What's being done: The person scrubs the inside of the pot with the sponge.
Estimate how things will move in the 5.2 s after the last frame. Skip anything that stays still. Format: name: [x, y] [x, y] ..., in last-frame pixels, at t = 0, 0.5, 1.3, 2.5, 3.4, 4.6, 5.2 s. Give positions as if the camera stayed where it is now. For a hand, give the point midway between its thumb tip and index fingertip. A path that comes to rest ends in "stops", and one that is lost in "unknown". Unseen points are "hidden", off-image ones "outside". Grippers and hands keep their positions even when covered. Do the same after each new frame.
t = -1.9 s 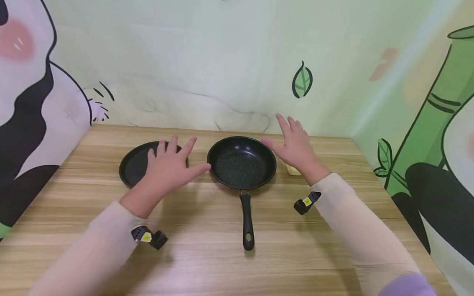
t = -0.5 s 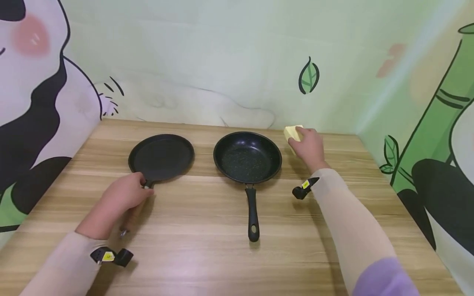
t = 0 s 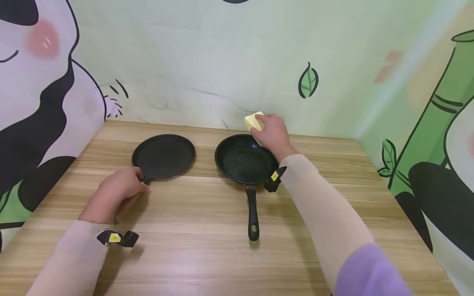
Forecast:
yellow sponge: [253, 123] [209, 136] [166, 162] [142, 162] [166, 167] [181, 162] [184, 163]
left hand: [150, 182] [147, 181] [140, 184] [132, 182] [130, 180] stops
right hand: [250, 124] [211, 138] [172, 165] [149, 164] [174, 169] [188, 158] [188, 159]

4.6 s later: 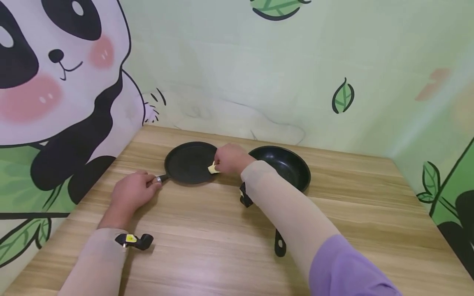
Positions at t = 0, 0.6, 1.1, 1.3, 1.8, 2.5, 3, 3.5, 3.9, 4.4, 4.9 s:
yellow sponge: [213, 169] [216, 170] [201, 179] [184, 179] [171, 168] [172, 158] [169, 171] [196, 182] [217, 174] [213, 161] [204, 153]
right hand: [217, 165] [217, 166] [202, 176] [188, 177] [176, 167] [176, 156] [174, 168] [197, 179] [217, 170] [219, 158] [209, 153]

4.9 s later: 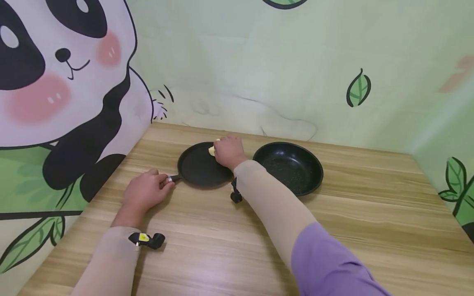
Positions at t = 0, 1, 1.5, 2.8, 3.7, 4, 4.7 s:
yellow sponge: [213, 150] [193, 154] [186, 167] [183, 162] [208, 150] hidden hidden
right hand: [217, 150] [197, 155] [190, 166] [188, 158] [214, 155] [219, 156] [219, 160]

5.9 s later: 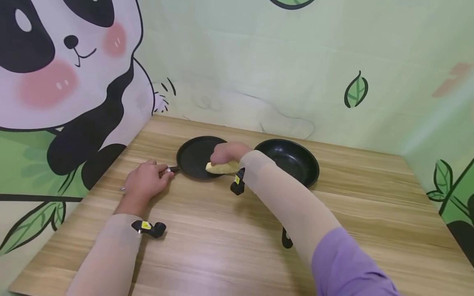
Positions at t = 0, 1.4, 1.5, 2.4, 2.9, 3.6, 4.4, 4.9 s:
yellow sponge: [222, 168] [191, 168] [189, 167] [208, 146] [196, 147] [185, 156] [209, 146] [192, 153]
right hand: [213, 161] [191, 155] [190, 155] [209, 149] [197, 147] [186, 155] [212, 148] [195, 153]

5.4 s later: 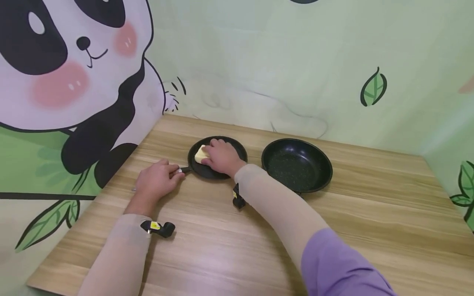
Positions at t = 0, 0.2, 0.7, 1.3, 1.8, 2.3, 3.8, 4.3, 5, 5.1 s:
yellow sponge: [201, 155] [217, 148] [217, 153] [196, 157] [193, 151] [202, 170] [218, 145] [233, 168] [256, 140] [268, 139]
flat black pan with wooden handle: [218, 158] [217, 158] [217, 158] [220, 159] [222, 157] [220, 156] [220, 158] [219, 158] [215, 150] [214, 148]
right hand: [204, 154] [216, 148] [219, 154] [201, 155] [197, 153] [204, 169] [220, 146] [229, 154] [251, 132] [261, 129]

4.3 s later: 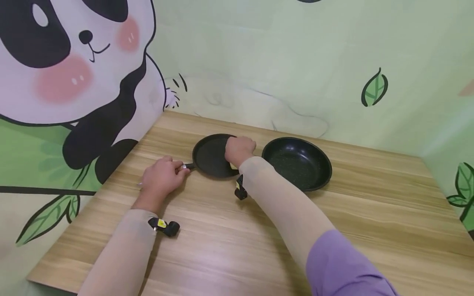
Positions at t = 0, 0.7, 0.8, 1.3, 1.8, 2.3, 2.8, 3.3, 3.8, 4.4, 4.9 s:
yellow sponge: [233, 166] [256, 138] [269, 137] [309, 144] [323, 146] [332, 146] [331, 150] [324, 146] [308, 156] [305, 160] [305, 161]
flat black pan with wooden handle: [220, 155] [216, 148] [215, 146] [210, 139] stops
deep black frying pan: [297, 164] [297, 164] [297, 164] [297, 164] [297, 164] [297, 164] [296, 164] [291, 155] [288, 153] stops
left hand: [186, 170] [189, 168] [191, 169] [205, 164] [212, 162] [280, 190] [298, 204] [290, 192] [283, 187] stops
right hand: [230, 151] [252, 130] [262, 127] [299, 133] [313, 136] [322, 137] [322, 141] [314, 143] [301, 157] stops

